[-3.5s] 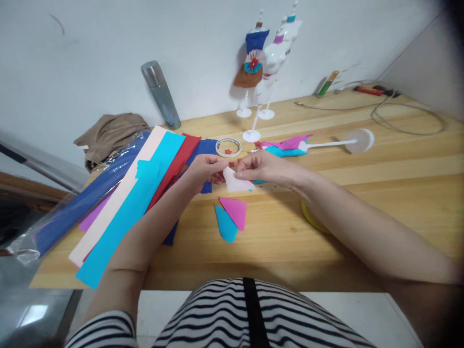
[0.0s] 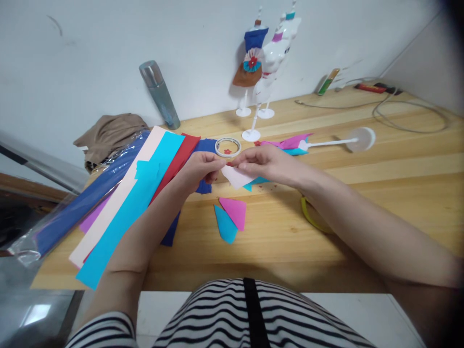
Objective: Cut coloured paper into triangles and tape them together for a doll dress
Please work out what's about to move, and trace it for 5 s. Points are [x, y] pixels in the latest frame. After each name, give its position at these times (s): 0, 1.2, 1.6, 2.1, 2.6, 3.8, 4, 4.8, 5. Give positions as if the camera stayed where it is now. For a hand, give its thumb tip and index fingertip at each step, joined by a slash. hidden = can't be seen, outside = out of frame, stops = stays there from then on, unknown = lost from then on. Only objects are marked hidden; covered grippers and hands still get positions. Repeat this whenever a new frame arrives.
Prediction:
pale pink paper triangle: [236, 177] [244, 160] [240, 182] [241, 178] [240, 177] [241, 179] [239, 177] [234, 171] [234, 171]
left hand: [234, 161]/[218, 171] [236, 153]/[231, 162] [237, 168]/[230, 174] [233, 170]/[230, 174] [237, 170]/[231, 172] [234, 186]/[231, 186] [233, 178]/[228, 178] [233, 156]/[218, 172] [236, 162]/[220, 173]
right hand: [231, 172]/[236, 172] [238, 166]/[240, 163] [239, 187]/[244, 186] [236, 183]/[245, 182] [238, 184]/[246, 180] [234, 176]/[237, 174] [239, 174]/[244, 174] [235, 172]/[245, 173] [233, 167]/[246, 173]

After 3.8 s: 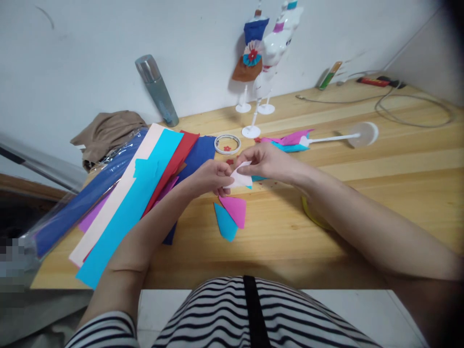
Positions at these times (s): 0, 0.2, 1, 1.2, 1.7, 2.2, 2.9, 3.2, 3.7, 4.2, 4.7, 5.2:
pale pink paper triangle: [241, 177] [238, 174] [233, 168] [234, 168] [233, 169] [238, 154] [228, 153] [232, 155] [228, 169] [229, 168] [230, 168] [224, 157]
left hand: [234, 184]/[230, 184] [233, 176]/[227, 176] [233, 153]/[217, 170] [236, 159]/[219, 171] [234, 156]/[215, 170] [237, 146]/[232, 164] [232, 150]/[229, 160] [218, 135]/[224, 147] [231, 168]/[227, 161] [239, 160]/[228, 167] [239, 159]/[228, 166] [229, 149]/[223, 156]
right hand: [234, 174]/[237, 172] [238, 172]/[244, 171] [235, 169]/[245, 170] [232, 165]/[245, 170] [230, 169]/[231, 164] [230, 160]/[246, 162] [235, 160]/[241, 160] [234, 158]/[248, 160] [230, 165]/[246, 167] [230, 166]/[236, 157] [228, 162]/[240, 164] [232, 163]/[225, 160]

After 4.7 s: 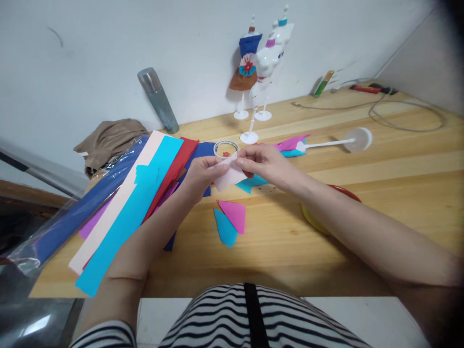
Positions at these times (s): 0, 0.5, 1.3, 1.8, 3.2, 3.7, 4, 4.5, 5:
pale pink paper triangle: [229, 174] [223, 163] [226, 159] [225, 156] [227, 152] [237, 171] [235, 175] [232, 182] [234, 179]
left hand: [237, 166]/[227, 172] [227, 156]/[222, 162] [216, 140]/[233, 160] [233, 160]/[228, 167] [227, 152]/[220, 167] [235, 159]/[232, 167] [238, 168]/[228, 170] [238, 165]/[228, 168] [230, 166]/[221, 170]
right hand: [226, 168]/[239, 170] [231, 169]/[224, 166] [231, 162]/[239, 164] [228, 164]/[230, 152] [233, 166]/[231, 150] [239, 174]/[243, 172] [230, 175]/[241, 174] [231, 186]/[242, 185] [233, 178]/[240, 177]

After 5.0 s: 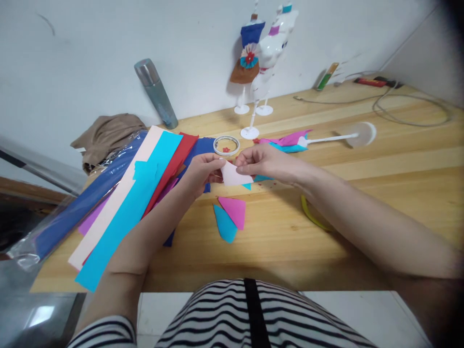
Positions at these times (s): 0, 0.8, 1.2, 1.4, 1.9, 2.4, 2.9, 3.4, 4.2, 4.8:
pale pink paper triangle: [234, 175] [241, 181] [243, 195] [243, 196] [244, 193] [243, 182] [252, 166] [251, 193] [242, 197] [243, 202]
left hand: [230, 162]/[221, 165] [227, 157]/[227, 169] [222, 161]/[223, 171] [222, 161]/[224, 171] [242, 179]/[228, 186] [238, 171]/[227, 178] [242, 165]/[230, 179] [246, 181]/[240, 184] [233, 183]/[232, 185] [232, 191]/[233, 190]
right hand: [233, 174]/[240, 173] [240, 182]/[246, 180] [239, 197]/[250, 192] [238, 200]/[249, 193] [241, 194]/[251, 188] [245, 175]/[247, 173] [245, 173]/[247, 168] [242, 196]/[246, 194] [239, 196]/[247, 196] [238, 200]/[242, 196]

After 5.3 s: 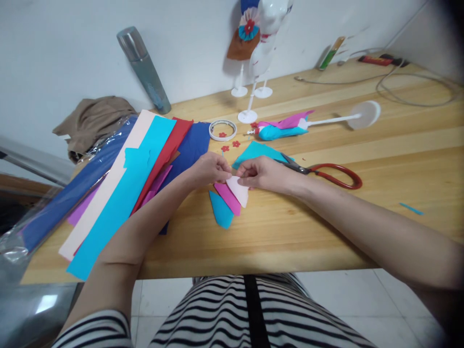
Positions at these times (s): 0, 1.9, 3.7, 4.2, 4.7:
scissors with red and yellow handles: [315, 171] [315, 171] hidden [319, 130] [263, 96]
notched turquoise paper scrap: [258, 152] [248, 162] stops
left hand: [229, 177]/[229, 177] [174, 85]/[180, 125] [81, 105]/[93, 123] [166, 144]/[159, 159] [158, 179]/[156, 172]
right hand: [236, 185]/[239, 183] [262, 161]/[258, 167] unknown

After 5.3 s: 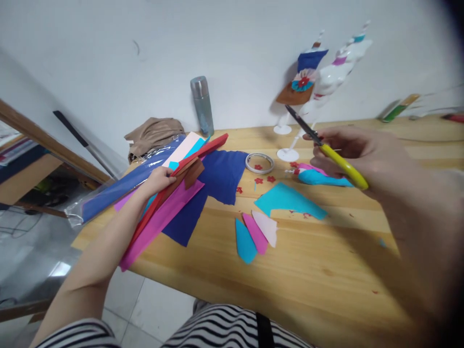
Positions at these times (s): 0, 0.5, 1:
left hand: [176, 178]/[173, 181] [177, 174]/[170, 179] [189, 177]/[198, 170]

